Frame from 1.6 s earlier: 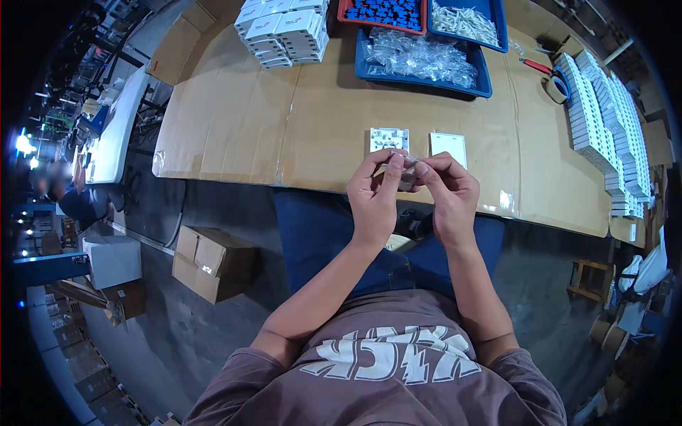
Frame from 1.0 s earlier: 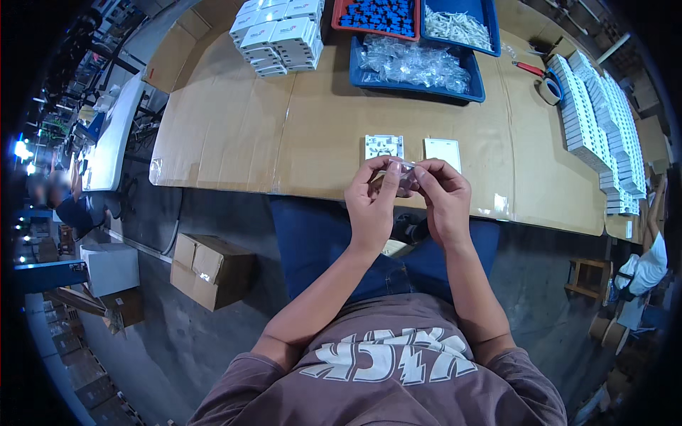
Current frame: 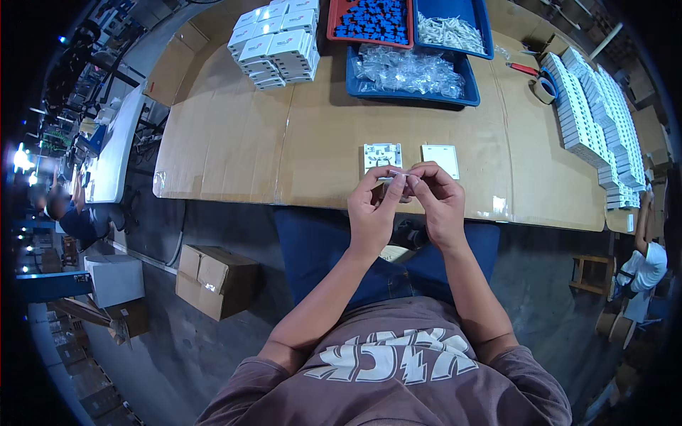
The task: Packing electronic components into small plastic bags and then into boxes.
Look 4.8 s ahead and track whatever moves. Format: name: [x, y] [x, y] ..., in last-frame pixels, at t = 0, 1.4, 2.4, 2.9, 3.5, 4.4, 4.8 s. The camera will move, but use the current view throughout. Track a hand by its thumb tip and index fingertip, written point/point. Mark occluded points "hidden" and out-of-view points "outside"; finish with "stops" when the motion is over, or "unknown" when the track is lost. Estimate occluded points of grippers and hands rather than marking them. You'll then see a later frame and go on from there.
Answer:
small clear plastic bag of parts: [397, 181] [389, 183] [403, 177] [398, 177] [390, 188] [382, 172] [384, 174]
left hand: [399, 177]/[399, 172] [368, 164]/[394, 172] [388, 176]/[388, 169] [389, 178]/[386, 164] [385, 193]/[384, 183] [375, 179]/[371, 171] [376, 189]/[372, 173]
right hand: [412, 180]/[411, 175] [406, 197]/[407, 192] [414, 183]/[416, 165] [417, 180]/[412, 170] [405, 191]/[400, 180] [395, 168]/[395, 164] [401, 174]/[398, 173]

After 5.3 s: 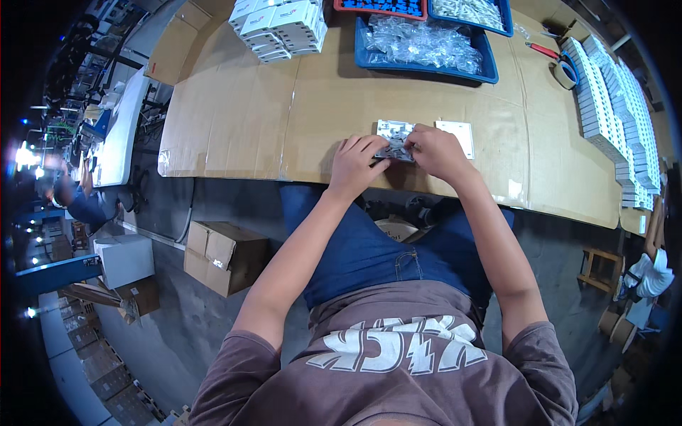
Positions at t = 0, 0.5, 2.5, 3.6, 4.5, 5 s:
small blue connector: hidden hidden outside [465, 68] [383, 118] [376, 120]
left hand: [386, 163]/[384, 146] [389, 163]/[384, 146] [397, 163]/[381, 121] [391, 157]/[378, 117] stops
right hand: [415, 147]/[412, 148] [416, 146]/[412, 145] outside [476, 82]/[464, 59] [391, 129]/[391, 115] [391, 131]/[389, 118]

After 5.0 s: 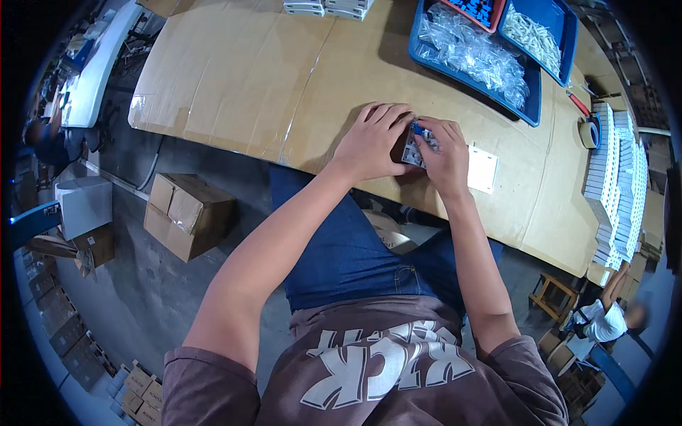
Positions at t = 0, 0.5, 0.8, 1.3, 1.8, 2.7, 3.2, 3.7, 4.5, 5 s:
small clear plastic bag of parts: [413, 152] [413, 152] [413, 152] [413, 152] [413, 152] [436, 168] [447, 212] [463, 214] [462, 225] [458, 224]
white plastic box base: [421, 146] [422, 147] [420, 144] [429, 148] [427, 142] [440, 178] [451, 219] [465, 222] [465, 232] [460, 228]
white plastic box lid: [480, 169] [480, 169] [480, 169] [480, 169] [474, 161] [507, 188] [522, 203] [512, 213] [489, 217] [470, 215]
small blue connector: [418, 129] [416, 127] [415, 125] [421, 129] [421, 129] [456, 174] [460, 233] [472, 234] stops
left hand: [407, 164]/[411, 117] [409, 168]/[411, 116] [408, 167]/[411, 116] [412, 168]/[415, 119] [413, 162]/[409, 111] [406, 142]/[443, 141] [424, 161]/[471, 188] [440, 166]/[476, 190] [440, 180]/[479, 194] [440, 175]/[477, 189]
right hand: [420, 138]/[423, 124] [420, 139]/[422, 127] [418, 140]/[419, 125] [438, 161]/[442, 140] [472, 174]/[495, 175] [513, 194]/[513, 179] [538, 206]/[522, 170] [538, 195]/[502, 168] [496, 221]/[480, 197] [473, 218]/[461, 197]

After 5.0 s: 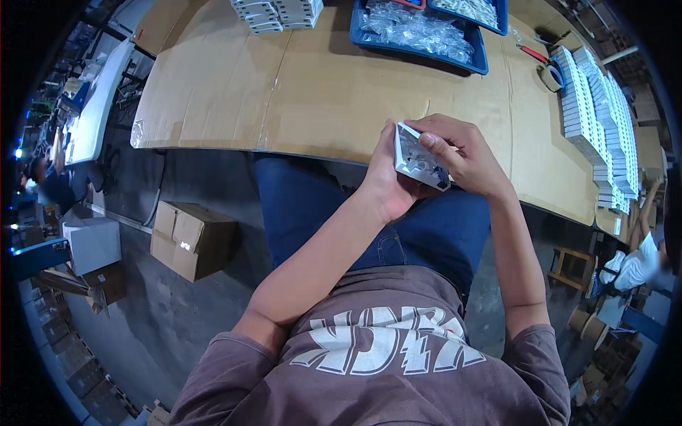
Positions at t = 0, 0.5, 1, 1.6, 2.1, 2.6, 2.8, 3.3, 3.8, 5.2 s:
small clear plastic bag of parts: [419, 159] [418, 165] [415, 167] [412, 169] [412, 162] [411, 155] [408, 152] [408, 152] [402, 157] hidden
white plastic box base: [421, 161] [420, 169] [416, 183] [414, 174] [403, 180] [412, 160] [409, 156] [409, 155] [402, 160] [401, 169]
white plastic box lid: [420, 137] [415, 150] [411, 169] [408, 160] [397, 170] [418, 141] [424, 131] [400, 132] [393, 145] [398, 162]
small blue connector: [442, 177] hidden hidden hidden hidden [431, 176] [428, 171] [431, 168] hidden hidden
left hand: [390, 120]/[431, 128] [393, 135]/[432, 144] [393, 150]/[431, 158] [383, 148]/[424, 149] [373, 148]/[410, 150] [380, 128]/[419, 135] [374, 128]/[418, 135] [373, 129]/[414, 128] [376, 129]/[410, 134] [376, 137]/[416, 145]
right hand: [422, 136]/[411, 130] [414, 147]/[408, 147] [408, 159]/[407, 162] [407, 157]/[401, 153] [397, 164]/[390, 154] [429, 130]/[410, 127] [433, 118]/[410, 114] [410, 130]/[393, 126] [400, 144]/[389, 135] [400, 162]/[393, 143]

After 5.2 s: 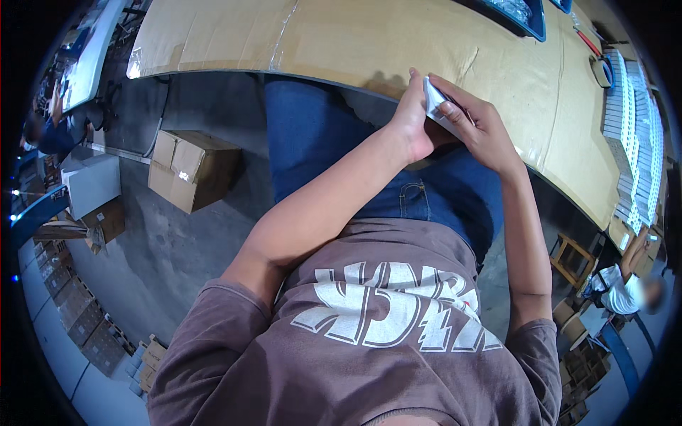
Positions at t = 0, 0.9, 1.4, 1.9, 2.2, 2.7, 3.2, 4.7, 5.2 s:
white plastic box base: [438, 113] [457, 82] [468, 112] [469, 78] [478, 89] [499, 87] [505, 104] [498, 117] [468, 100]
white plastic box lid: [441, 104] [453, 99] [465, 132] [467, 96] [477, 103] [497, 102] [502, 121] [495, 129] [474, 112]
left hand: [414, 71]/[459, 90] [454, 87]/[454, 75] [459, 129]/[465, 98] [445, 85]/[454, 67] [482, 117]/[475, 50] [482, 96]/[463, 44] [492, 130]/[497, 78] [494, 133]/[491, 98] [438, 92]/[468, 108]
right hand: [442, 106]/[435, 82] [472, 101]/[473, 86] [489, 137]/[500, 119] [482, 117]/[502, 90] [479, 114]/[497, 88] [490, 117]/[510, 82] [510, 134]/[527, 103] [495, 140]/[513, 117] [499, 95]/[504, 69]

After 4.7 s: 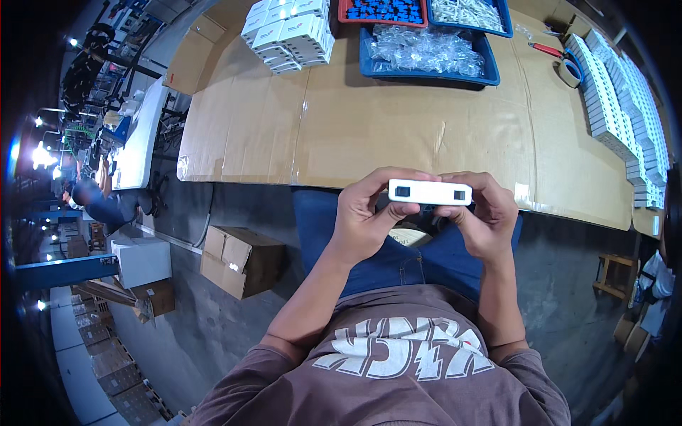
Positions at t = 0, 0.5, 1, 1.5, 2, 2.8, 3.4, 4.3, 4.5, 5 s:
white plastic box base: [429, 193] [426, 180] [415, 150] [471, 165] [564, 183] [625, 96] [608, 61] [606, 56] [605, 55] [611, 56]
white plastic box lid: [429, 202] [433, 187] [448, 174] [463, 161] [553, 174] [623, 94] [608, 62] [605, 58] [605, 56] [610, 58]
left hand: [419, 208]/[421, 180] [406, 182]/[435, 184] [414, 163]/[398, 145] [458, 182]/[440, 160] [460, 210]/[457, 182] [524, 168]/[521, 149] [524, 174]/[524, 153] [521, 177]/[522, 154] [519, 178]/[521, 155] [526, 177]/[526, 156]
right hand: [437, 209]/[447, 186] [446, 168]/[448, 142] [443, 168]/[447, 144] [441, 180]/[474, 145] [498, 201]/[552, 156] [602, 93]/[620, 100] [596, 56]/[614, 68] [594, 56]/[604, 63] [594, 59]/[602, 62] [597, 63]/[605, 66]

